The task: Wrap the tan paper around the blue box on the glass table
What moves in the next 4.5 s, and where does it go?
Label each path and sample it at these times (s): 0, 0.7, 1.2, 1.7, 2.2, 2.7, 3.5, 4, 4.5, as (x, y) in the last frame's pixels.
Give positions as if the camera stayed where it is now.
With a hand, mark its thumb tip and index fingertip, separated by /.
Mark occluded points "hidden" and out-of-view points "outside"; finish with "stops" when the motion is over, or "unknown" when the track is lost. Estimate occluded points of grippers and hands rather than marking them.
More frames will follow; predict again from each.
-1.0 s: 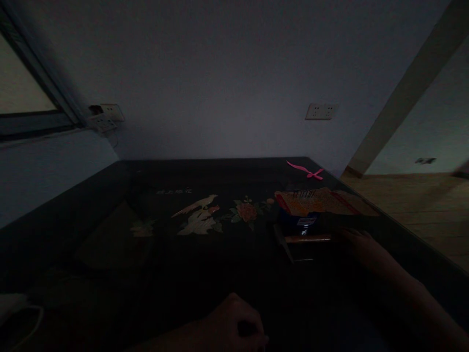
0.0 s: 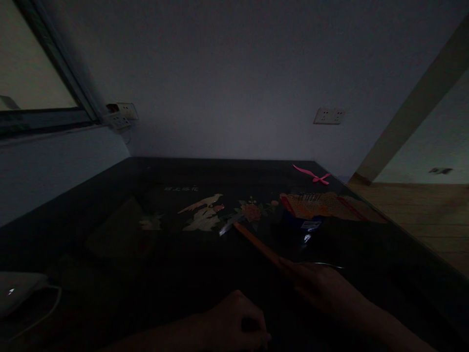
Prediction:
wooden-handled hammer: (255, 242) (213, 207) (210, 202) (211, 202) (215, 205) stops
tan cardboard paper with red stripes: (330, 206) (330, 206) (330, 206) (330, 206) (330, 206) (328, 205) (315, 211) (283, 234) (279, 239)
blue box: (302, 223) (302, 223) (302, 223) (302, 223) (302, 223) (302, 223) (293, 230) (267, 261) (262, 266)
small metal nails: (311, 198) (311, 198) (311, 198) (311, 198) (311, 198) (311, 198) (298, 203) (264, 226) (256, 233)
left hand: (268, 340)/(265, 348) (267, 342)/(266, 342) (266, 339)/(265, 345) (264, 337)/(262, 346) (265, 341)/(263, 345) (264, 336)/(262, 344) (267, 321)/(264, 335) (241, 250)/(243, 235) (241, 254)/(241, 237)
right hand: (301, 283)/(282, 259) (217, 229)/(218, 216) (215, 224)/(217, 216) (211, 223)/(215, 214) (296, 240)/(289, 223) (327, 217)/(332, 204) (309, 219)/(310, 206) (278, 253)/(278, 228) (298, 266)/(285, 257)

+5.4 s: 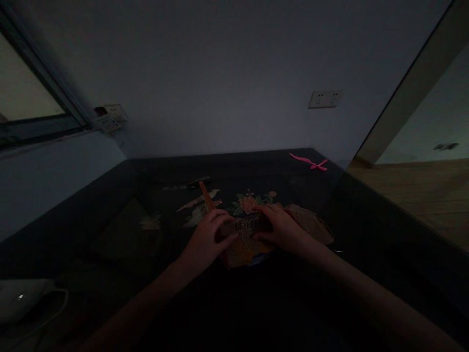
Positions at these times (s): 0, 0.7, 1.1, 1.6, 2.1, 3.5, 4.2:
small metal nails: (247, 224) (243, 219) (183, 220) hidden hidden hidden hidden
left hand: (235, 233)/(235, 223) (241, 217)/(241, 222) (183, 219)/(181, 221) (170, 241)/(166, 245) (168, 240)/(165, 237) (249, 226)/(248, 227) (247, 219)/(244, 223)
right hand: (256, 236)/(251, 211) (255, 236)/(251, 220) stops

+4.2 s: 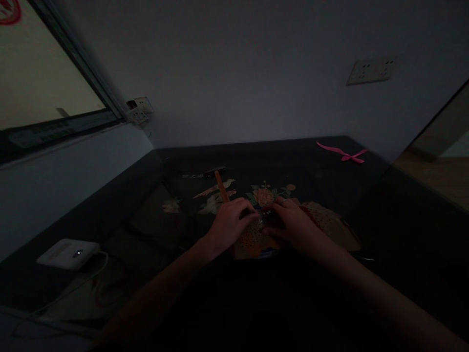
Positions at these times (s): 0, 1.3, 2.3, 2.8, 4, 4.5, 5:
left hand: (257, 213)/(254, 217) (174, 238)/(179, 233) (184, 237)/(185, 237) (186, 235)/(183, 235) (264, 201)/(261, 204) (182, 214)/(180, 216) (184, 225)/(180, 226)

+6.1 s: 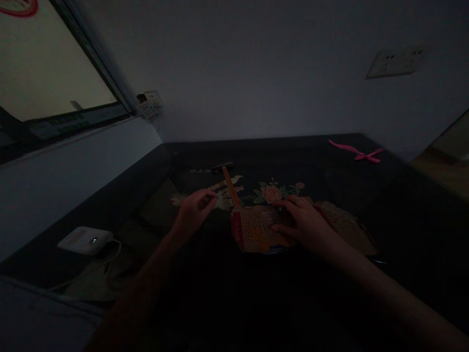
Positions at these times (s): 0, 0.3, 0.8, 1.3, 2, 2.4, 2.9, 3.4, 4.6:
tan cardboard paper with red stripes: (290, 228) (290, 228) (290, 228) (290, 228) (290, 228) (290, 228) (290, 228) (293, 227) (231, 170)
blue box: (274, 250) (274, 250) (274, 250) (274, 250) (274, 250) (274, 250) (274, 250) (274, 249) (219, 196)
left hand: (215, 200)/(216, 199) (279, 214)/(282, 209) (289, 204)/(287, 205) (191, 214)/(193, 214) (194, 227)/(197, 223) (192, 224)/(194, 222) (193, 226)/(195, 225) (258, 234)/(258, 205) (219, 192)/(228, 158)
right hand: (276, 223)/(274, 207) (276, 224)/(273, 196) (276, 222)/(275, 201) (276, 222)/(274, 204) (276, 221)/(273, 206) (276, 222)/(274, 207) (276, 222)/(273, 206) (280, 221)/(276, 211) (243, 287)/(248, 288)

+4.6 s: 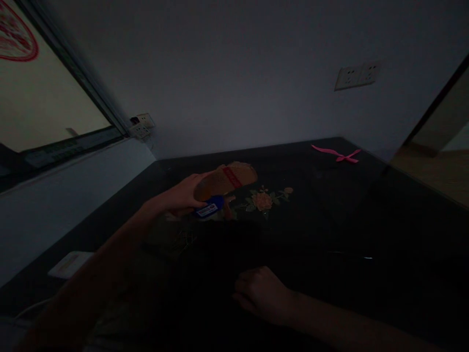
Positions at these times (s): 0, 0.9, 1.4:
tan cardboard paper with red stripes: (218, 182) (190, 184) (183, 188)
blue box: (209, 207) (185, 205) (191, 205)
left hand: (209, 204)/(215, 171) (184, 199)/(186, 176) (209, 190)/(209, 176)

